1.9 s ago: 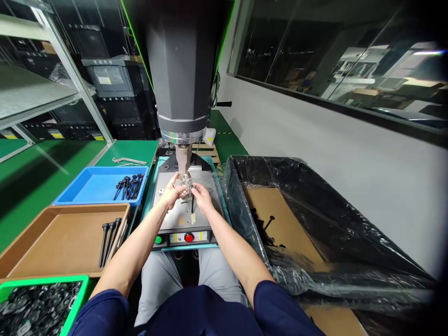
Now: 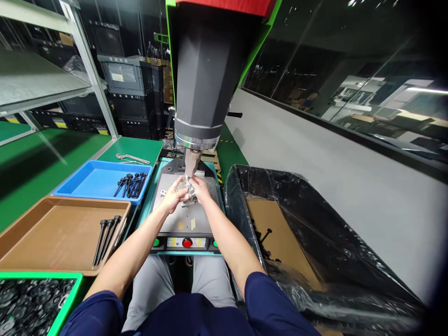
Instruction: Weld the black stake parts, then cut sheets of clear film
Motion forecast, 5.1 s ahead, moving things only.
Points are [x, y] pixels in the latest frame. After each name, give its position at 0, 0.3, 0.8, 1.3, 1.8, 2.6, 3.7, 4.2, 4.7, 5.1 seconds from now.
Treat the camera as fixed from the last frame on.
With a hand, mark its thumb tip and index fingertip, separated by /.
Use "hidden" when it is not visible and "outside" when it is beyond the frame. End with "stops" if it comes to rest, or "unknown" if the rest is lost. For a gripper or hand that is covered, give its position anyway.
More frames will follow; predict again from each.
left hand: [190, 188]/[181, 178] [190, 189]/[181, 177] [188, 192]/[178, 180] [189, 195]/[180, 184] [189, 197]/[181, 186] [185, 202]/[182, 196] [181, 212]/[180, 213] [159, 231]/[158, 231] [154, 244]/[144, 237] [154, 241]/[144, 236]
right hand: [189, 179]/[188, 177] [188, 180]/[190, 176] [197, 184]/[196, 182] [196, 194]/[196, 191] [199, 202]/[196, 199] [203, 214]/[199, 213] [210, 222]/[209, 223] [219, 235]/[218, 234] [221, 243]/[229, 236] [220, 243]/[228, 234]

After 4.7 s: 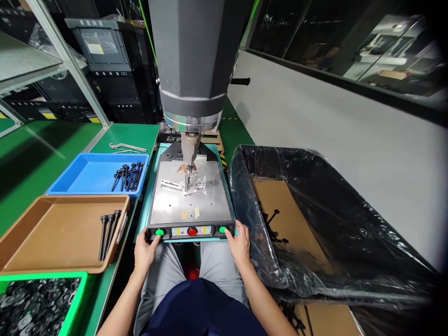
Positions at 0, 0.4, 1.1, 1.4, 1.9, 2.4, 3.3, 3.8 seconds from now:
black plastic stake: [188, 178] [188, 178] [188, 178] [188, 178] [188, 178] [188, 180] [192, 215] [189, 222]
left hand: [158, 235]/[148, 228] [158, 232]/[149, 227] [154, 228]/[147, 224] [164, 202]/[160, 196] [184, 185]/[181, 186] [184, 181]/[182, 175] [183, 190]/[177, 179] [193, 229]/[192, 219]
right hand: [227, 229]/[235, 221] [226, 229]/[233, 219] [225, 230]/[233, 218] [225, 230]/[232, 218] [221, 222]/[221, 216] [190, 183]/[195, 171] [196, 200]/[195, 197] [199, 218]/[195, 206]

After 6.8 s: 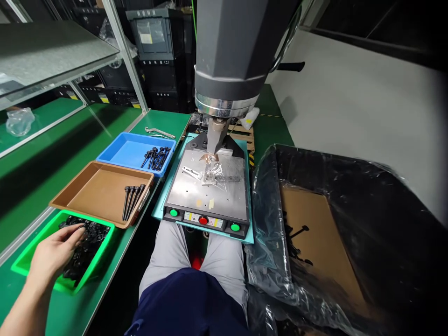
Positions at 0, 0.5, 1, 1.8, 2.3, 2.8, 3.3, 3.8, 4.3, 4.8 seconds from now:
black plastic stake: hidden hidden [362, 335] [204, 241] [203, 239] [207, 238] [215, 237] [208, 236] [208, 184] [210, 165]
clear film sheet: [214, 172] [214, 172] [214, 172] [214, 172] [214, 172] [214, 172] [214, 172] [212, 170] [207, 165] [213, 169]
round black cap: hidden [175, 218] [192, 217] [195, 231] [198, 225] [203, 226] [212, 216] [208, 215] [211, 171] [212, 156]

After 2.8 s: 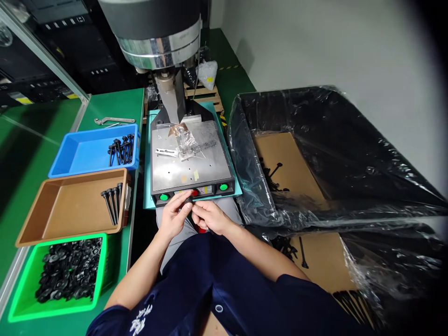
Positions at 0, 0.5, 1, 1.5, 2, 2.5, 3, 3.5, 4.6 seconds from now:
black plastic stake: [198, 209] [206, 205] [199, 207] [183, 160] [178, 140] stops
clear film sheet: [187, 143] [187, 143] [184, 144] [176, 141] [184, 143] [183, 146] [186, 140] [181, 143] [180, 143]
round black cap: [192, 201] [197, 188] [194, 188] [182, 146] [178, 129] [178, 130] hidden hidden hidden
left hand: [191, 205]/[192, 192] [179, 183]/[176, 172] [175, 148]/[170, 149] [176, 145]/[167, 131] [177, 145]/[168, 132] [178, 146]/[169, 133] [177, 146]/[165, 130] [187, 152]/[168, 136] [184, 150]/[169, 139]
right hand: [191, 205]/[195, 218] [199, 189]/[196, 188] [193, 189]/[191, 187] [181, 148]/[179, 143] [176, 131]/[175, 125] [177, 128]/[177, 128] [192, 104]/[192, 97] [222, 138]/[225, 129] [217, 160]/[214, 149]

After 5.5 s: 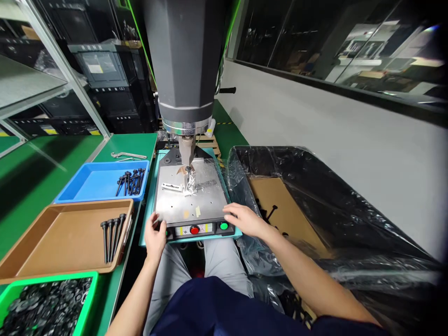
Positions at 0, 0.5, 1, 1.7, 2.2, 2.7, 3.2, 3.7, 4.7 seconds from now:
black plastic stake: [188, 178] [188, 178] [188, 178] [188, 178] [188, 178] [188, 178] [188, 178] [189, 176] [194, 227]
left hand: [163, 219]/[155, 212] [161, 231]/[151, 222] [161, 231]/[151, 222] [161, 233]/[150, 223] [160, 223]/[153, 216] [191, 187]/[188, 191] [195, 184]/[190, 181] [190, 186]/[185, 183] [173, 205]/[166, 203]
right hand: [224, 216]/[219, 212] [225, 227]/[233, 218] [225, 226]/[233, 217] [225, 229]/[233, 218] [225, 230]/[232, 219] [228, 230]/[232, 221] [191, 209]/[187, 199] [187, 171]/[186, 167] [199, 217]/[197, 213]

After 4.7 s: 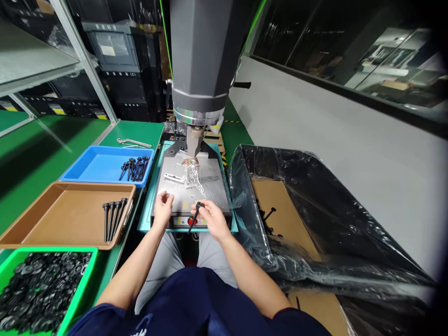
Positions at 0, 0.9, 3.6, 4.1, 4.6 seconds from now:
black plastic stake: [195, 217] [188, 215] [103, 217] stops
round black cap: [199, 205] [185, 213] hidden hidden hidden
left hand: [174, 194]/[168, 191] [186, 218]/[186, 213] unknown
right hand: [200, 208]/[198, 203] [180, 218]/[183, 210] unknown

